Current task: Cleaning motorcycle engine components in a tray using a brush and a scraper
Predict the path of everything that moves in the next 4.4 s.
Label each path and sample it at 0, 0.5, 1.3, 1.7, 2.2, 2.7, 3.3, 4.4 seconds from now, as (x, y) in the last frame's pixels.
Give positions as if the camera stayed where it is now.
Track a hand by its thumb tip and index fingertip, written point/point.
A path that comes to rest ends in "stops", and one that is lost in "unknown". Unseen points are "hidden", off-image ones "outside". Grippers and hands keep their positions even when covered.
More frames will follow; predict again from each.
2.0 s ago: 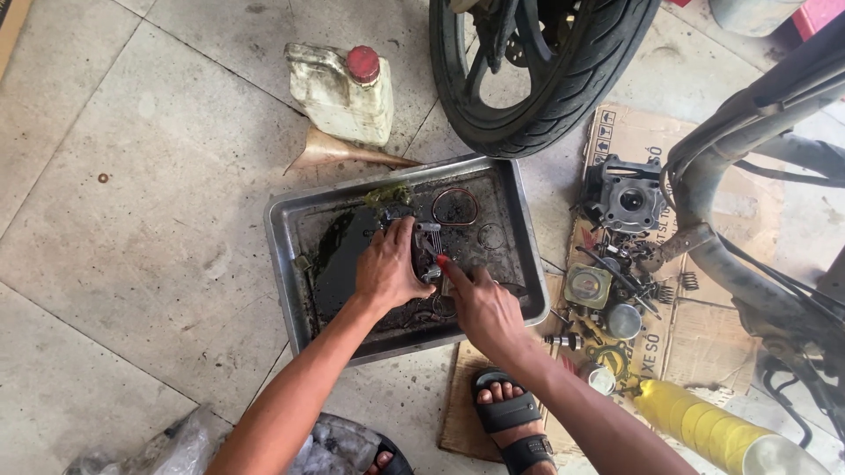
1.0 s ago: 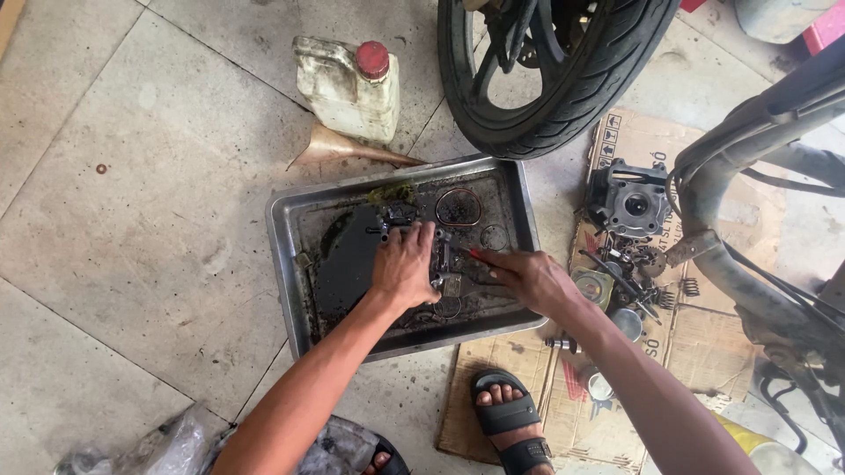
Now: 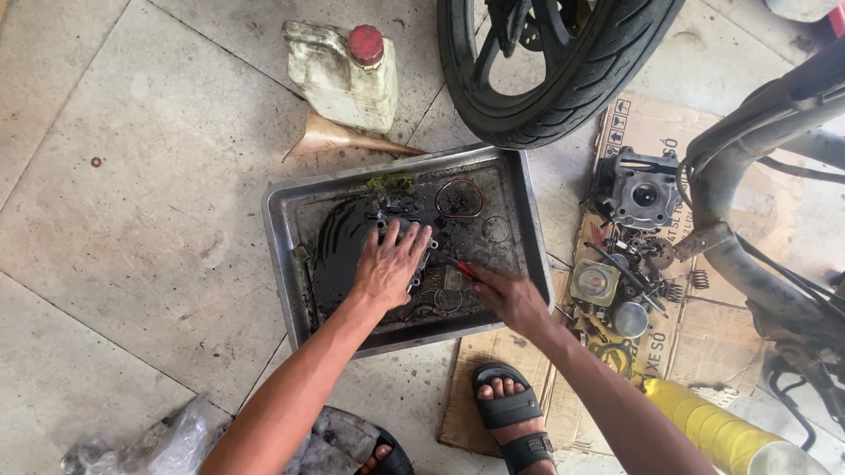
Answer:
red utility knife: (467, 270) (467, 264) (459, 273) (461, 271) (440, 284) (445, 280) (451, 279) (446, 268)
left hand: (398, 296)/(425, 228) (397, 298)/(423, 229) (395, 298)/(416, 227) (390, 297)/(393, 224) (386, 294)/(393, 223) (386, 292)/(390, 221) (392, 288)/(390, 214) (394, 287)/(390, 213)
right hand: (477, 286)/(467, 266) (480, 279)/(469, 262) (472, 291)/(461, 269) (482, 288)/(464, 272) (461, 305)/(438, 292) (471, 297)/(453, 287) (470, 298)/(446, 282) (460, 282)/(449, 270)

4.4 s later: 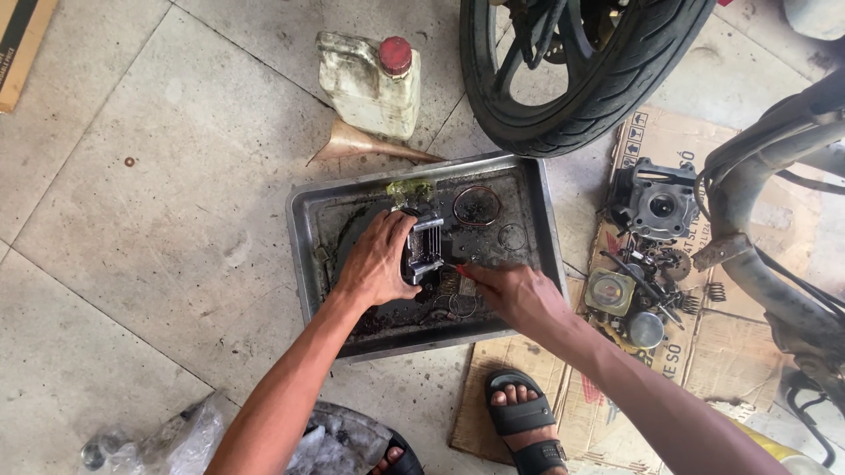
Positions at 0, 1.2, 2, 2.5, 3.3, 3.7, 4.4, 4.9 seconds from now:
finned metal cylinder head: (415, 248) (418, 253) (390, 264) (399, 258) (393, 266) (391, 270) (393, 263) (403, 260)
red utility knife: (466, 270) (466, 263) (436, 271) (448, 282) (439, 271) (434, 286) (447, 281) (444, 277)
left hand: (413, 289)/(412, 216) (416, 294)/(416, 226) (393, 300)/(380, 236) (404, 296)/(390, 235) (395, 305)/(388, 240) (404, 306)/(384, 242) (406, 305)/(387, 234) (407, 301)/(392, 230)
right hand: (480, 285)/(469, 273) (477, 289)/(461, 267) (453, 302)/(435, 273) (459, 302)/(438, 273) (451, 293)/(435, 272) (447, 312)/(428, 291) (461, 299)/(433, 276) (460, 295)/(440, 274)

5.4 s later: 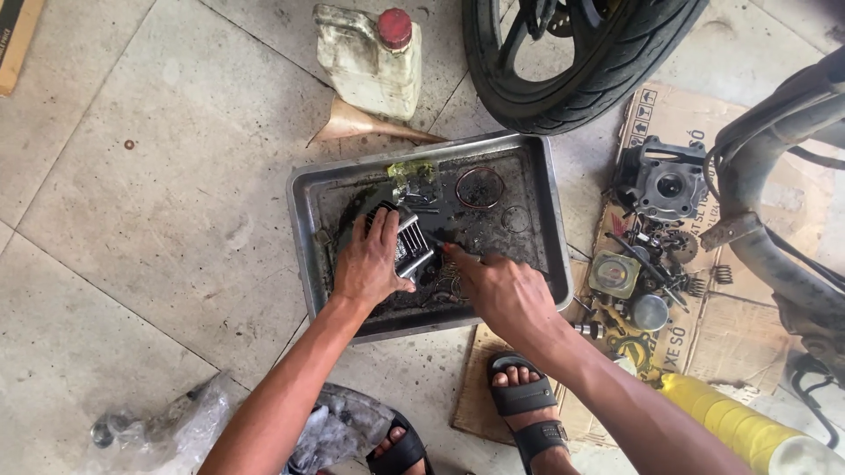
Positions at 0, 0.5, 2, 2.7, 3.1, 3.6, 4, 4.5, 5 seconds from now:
red utility knife: (452, 251) (456, 255) (453, 257) (451, 263) (443, 256) (448, 264) (451, 269) (454, 262) (465, 267)

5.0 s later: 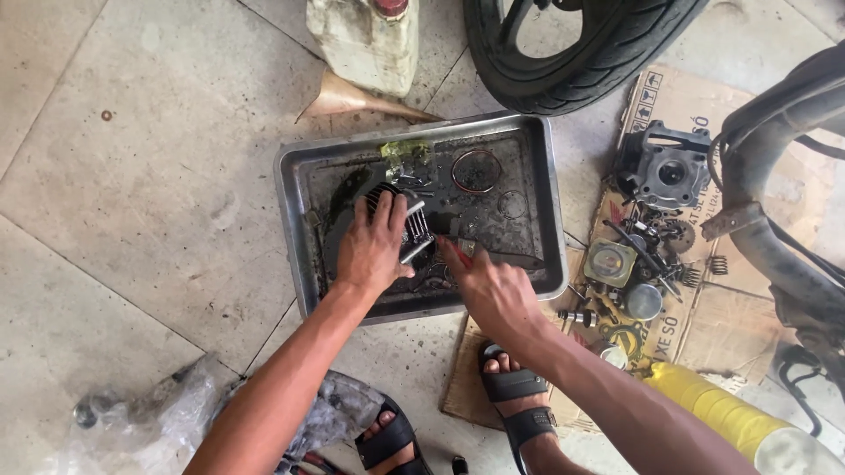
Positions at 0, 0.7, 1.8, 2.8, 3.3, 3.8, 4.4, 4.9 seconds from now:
finned metal cylinder head: (401, 226) (400, 226) (390, 230) (393, 227) (391, 228) (401, 229) (390, 235) (384, 225)
red utility knife: (459, 255) (448, 244) (444, 257) (429, 247) (432, 252) (453, 253) (461, 255) (444, 242)
left hand: (404, 271)/(397, 198) (402, 274)/(405, 203) (393, 276)/(388, 202) (400, 272)/(383, 199) (399, 273)/(390, 201) (404, 276)/(413, 213) (395, 273)/(390, 201) (389, 273)/(380, 195)
right hand: (467, 266)/(440, 239) (464, 264)/(449, 250) (454, 277)/(431, 255) (440, 273)/(423, 249) (453, 272)/(433, 250) (468, 273)/(450, 262) (476, 282)/(456, 258) (457, 263)/(435, 236)

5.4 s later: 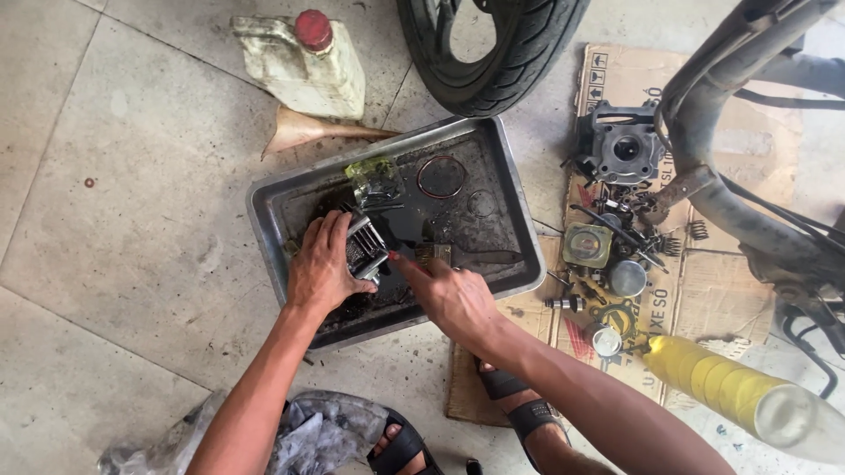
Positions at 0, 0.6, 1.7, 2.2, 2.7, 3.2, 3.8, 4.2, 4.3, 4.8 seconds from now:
red utility knife: (403, 261) (409, 251) (401, 242) (404, 240) (412, 253) (410, 263) (411, 262) (414, 274) (412, 271) (410, 265)
left hand: (369, 287)/(345, 216) (375, 282)/(346, 211) (376, 286)/(349, 214) (375, 285)/(349, 214) (375, 287)/(354, 219) (380, 291)/(363, 223) stops
right hand: (417, 281)/(394, 256) (424, 270)/(394, 242) (415, 264)/(394, 240) (417, 261)/(399, 243) (428, 272)/(410, 260) (431, 284)/(415, 270) (428, 280)/(409, 264) (430, 297)/(414, 283) (429, 293)/(411, 276) (430, 291)/(411, 269)

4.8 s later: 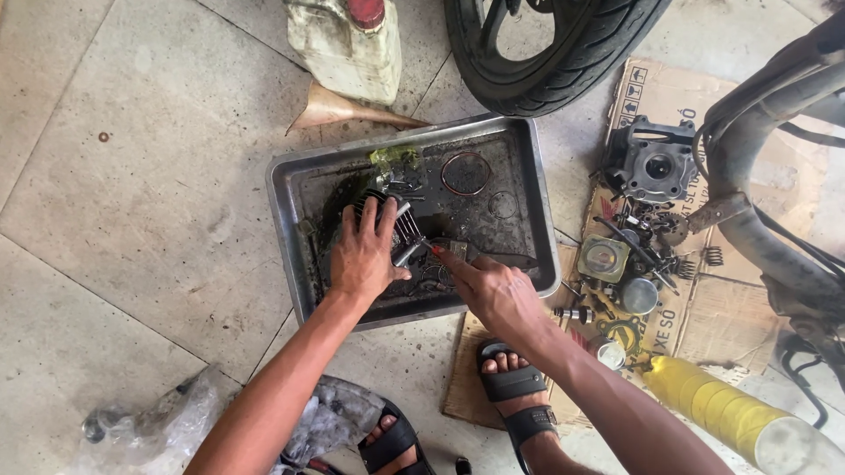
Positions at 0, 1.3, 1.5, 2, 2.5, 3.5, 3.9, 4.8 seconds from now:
finned metal cylinder head: (393, 231) (388, 232) (388, 234) (391, 242) (367, 241) stops
red utility knife: (441, 252) (449, 246) (482, 227) (484, 205) stops
dark-handled paintbrush: (483, 256) (483, 256) (483, 256) (473, 248) (463, 238) (439, 231) (432, 237) (433, 243)
left hand: (402, 274)/(389, 202) (394, 276)/(388, 201) (389, 275)/(386, 194) (369, 266)/(379, 214) (351, 264)/(350, 219) (368, 265)/(352, 219) stops
right hand: (457, 280)/(439, 256) (474, 258)/(453, 247) (486, 244)/(478, 218) (486, 248)/(487, 234) (445, 253)/(449, 231) (419, 246)/(415, 233) (411, 245)/(406, 234) (420, 255)/(415, 247)

